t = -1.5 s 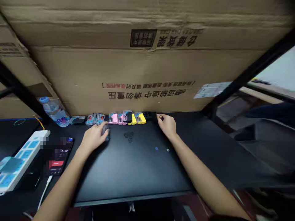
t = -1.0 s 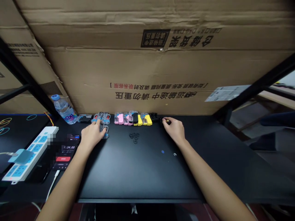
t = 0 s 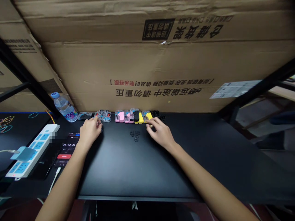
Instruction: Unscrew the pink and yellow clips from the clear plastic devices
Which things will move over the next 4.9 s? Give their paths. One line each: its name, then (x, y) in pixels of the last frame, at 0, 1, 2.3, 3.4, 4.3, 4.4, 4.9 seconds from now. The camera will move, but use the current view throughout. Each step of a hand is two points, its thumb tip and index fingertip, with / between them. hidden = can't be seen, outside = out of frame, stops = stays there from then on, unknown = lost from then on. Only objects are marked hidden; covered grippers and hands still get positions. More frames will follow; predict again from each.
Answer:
purple screwdriver: (151, 126) (144, 132) (166, 135) (151, 136) (151, 131) (152, 131) (155, 130)
clear plastic device with black cap: (134, 114) (133, 113) (128, 140) (128, 142) (128, 142) (128, 141) (123, 135)
black clip: (137, 115) (137, 113) (138, 146) (139, 147) (139, 146) (139, 145) (132, 132)
left hand: (100, 124)/(100, 123) (118, 127)/(119, 120) (135, 150)/(133, 141) (137, 152)/(137, 142) (137, 152)/(139, 138) (136, 150)/(138, 139) (131, 138)/(132, 132)
right hand: (148, 125)/(144, 123) (140, 132)/(136, 124) (156, 130)/(147, 131) (144, 126)/(144, 136) (143, 132)/(145, 135) (144, 131)/(146, 134) (145, 130)/(144, 133)

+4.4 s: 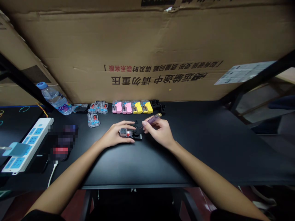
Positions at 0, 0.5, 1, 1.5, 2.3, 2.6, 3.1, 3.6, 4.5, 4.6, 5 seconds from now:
purple screwdriver: (150, 121) (154, 121) (145, 129) (144, 128) (150, 122) (142, 131) (143, 129) (143, 129) (143, 129) (143, 131) (145, 131)
clear plastic device with black cap: (126, 133) (120, 126) (123, 131) (127, 131) (113, 119) (122, 124) (128, 121) (127, 122) (129, 123) stops
black clip: (137, 136) (130, 124) (131, 127) (133, 124) (125, 121) (132, 129) (134, 129) (134, 129) (133, 131) stops
left hand: (134, 141)/(136, 130) (129, 129)/(130, 123) (130, 133)/(132, 128) (131, 132)/(134, 125) (122, 118)/(114, 118) (131, 126)/(123, 121) (130, 126)/(129, 121) (128, 125)/(129, 123) (128, 128)/(130, 126) stops
right hand: (142, 122)/(144, 125) (143, 121)/(143, 123) (138, 131)/(134, 130) (136, 128)/(134, 128) (143, 121)/(141, 123) (138, 130)/(132, 126) (137, 129)/(136, 128) (137, 130)/(135, 129) (137, 129)/(133, 129) (137, 130)/(135, 133) (139, 128)/(137, 132)

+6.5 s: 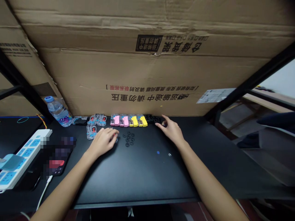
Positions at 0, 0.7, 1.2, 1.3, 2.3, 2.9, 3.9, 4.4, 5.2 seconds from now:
purple screwdriver: (163, 123) (163, 122) (147, 137) (142, 143) (138, 146) (136, 150) (142, 149) (141, 154) (159, 142)
clear plastic device with pink cap: (113, 120) (113, 120) (113, 120) (113, 119) (115, 135) (113, 130) (113, 129) (122, 138) (123, 147)
pink clip: (117, 120) (117, 120) (117, 120) (117, 120) (120, 135) (118, 130) (118, 130) (127, 137) (133, 149)
left hand: (116, 135)/(118, 135) (114, 136)/(116, 136) (113, 132)/(116, 125) (115, 132)/(119, 124) (119, 141)/(120, 127) (118, 137)/(115, 122) (118, 137)/(115, 121) (125, 146)/(125, 129) (132, 156)/(131, 146)
right hand: (157, 123)/(162, 115) (159, 122)/(158, 118) (140, 135)/(136, 131) (136, 141)/(130, 135) (134, 145)/(127, 139) (129, 151)/(125, 137) (135, 146)/(132, 144) (132, 147)/(127, 144) (151, 137)/(141, 137)

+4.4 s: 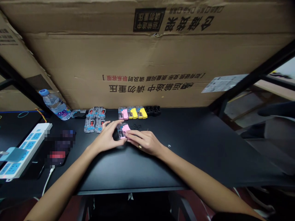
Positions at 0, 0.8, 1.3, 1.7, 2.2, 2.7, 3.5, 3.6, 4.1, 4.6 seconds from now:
purple screwdriver: (140, 146) (158, 134) (147, 134) (147, 134) (146, 134) (143, 132) (147, 130) (148, 129) (142, 130) (139, 133)
clear plastic device with pink cap: (121, 131) (121, 140) (121, 140) (121, 140) (121, 139) (121, 138) (122, 138) (121, 138) (117, 132) (118, 135)
pink clip: (126, 130) (132, 142) (133, 143) (132, 142) (132, 142) (132, 142) (133, 140) (132, 140) (123, 127) (125, 129)
left hand: (124, 138)/(124, 121) (131, 148)/(130, 138) (131, 150)/(131, 140) (131, 150)/(131, 140) (130, 148)/(131, 138) (130, 148)/(131, 137) (130, 147)/(132, 131) (129, 146)/(132, 134) (121, 132)/(124, 126) (123, 134)/(126, 128)
right hand: (131, 139)/(126, 136) (150, 129)/(140, 129) (137, 129)/(137, 139) (138, 129)/(139, 139) (136, 131)/(137, 138) (136, 131)/(135, 134) (138, 128)/(138, 131) (140, 125)/(139, 128) (135, 129)/(134, 130) (133, 134)/(128, 132)

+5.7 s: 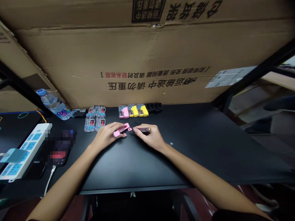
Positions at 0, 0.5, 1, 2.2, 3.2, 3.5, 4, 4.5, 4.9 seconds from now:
purple screwdriver: (142, 130) (142, 130) (137, 138) (142, 139) (179, 112) (172, 114) (167, 113) (171, 110) (145, 130)
clear plastic device with pink cap: (118, 132) (111, 122) (124, 131) (124, 130) (115, 126) (114, 125) (116, 123) (112, 115) (110, 111)
pink clip: (125, 127) (121, 124) (131, 137) (134, 137) (171, 115) (164, 118) (161, 116) (163, 116) (163, 117)
left hand: (126, 135)/(126, 126) (120, 126)/(113, 120) (127, 137)/(125, 128) (123, 132)/(122, 126) (120, 130)/(118, 130) (119, 130)/(118, 131) (117, 128)/(118, 128) (114, 125)/(116, 122) (119, 125)/(125, 116)
right hand: (134, 129)/(131, 130) (136, 128)/(133, 130) (132, 138)/(130, 137) (135, 135)/(136, 139) (173, 113)/(175, 115) (166, 115)/(168, 119) (162, 114)/(165, 116) (167, 109)/(167, 109) (138, 128)/(133, 126)

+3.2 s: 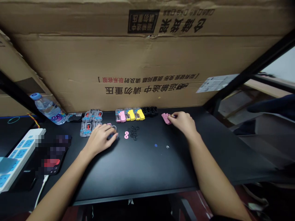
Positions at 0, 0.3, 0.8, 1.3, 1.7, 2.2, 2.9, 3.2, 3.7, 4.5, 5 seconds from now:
purple screwdriver: (174, 115) (167, 117) (163, 117) (166, 114) (142, 134) (137, 140) (140, 139) (137, 145) (139, 147) (149, 139) (145, 140)
clear plastic device with pink cap: (112, 130) (111, 129) (113, 127) (109, 119) (107, 115) stops
pink clip: (166, 118) (160, 121) (157, 120) (159, 119) stops
clear plastic device with pink cap: (118, 115) (118, 115) (118, 115) (118, 115) (118, 115) (118, 125) (116, 134) (121, 139) (121, 141) (122, 146) (122, 146)
pink clip: (123, 116) (123, 116) (123, 116) (123, 116) (122, 116) (123, 124) (120, 132) (128, 139) (131, 145) (134, 147) (133, 152)
left hand: (117, 134)/(115, 135) (116, 135)/(115, 135) (114, 132)/(115, 132) (111, 129)/(113, 126) (116, 129)/(122, 120) (122, 134)/(122, 124) (121, 140)/(119, 127) (125, 141)/(124, 132) (120, 138)/(120, 139) (132, 155)/(130, 142) (131, 158)/(130, 146)
right hand: (168, 117)/(170, 119) (161, 119)/(164, 122) (158, 117)/(160, 120) (162, 112)/(162, 112) (135, 132)/(130, 130) (132, 136)/(127, 133) (133, 137)/(128, 132) (131, 142)/(126, 136) (133, 147)/(138, 148) (146, 129)/(137, 139) (135, 134)/(135, 144)

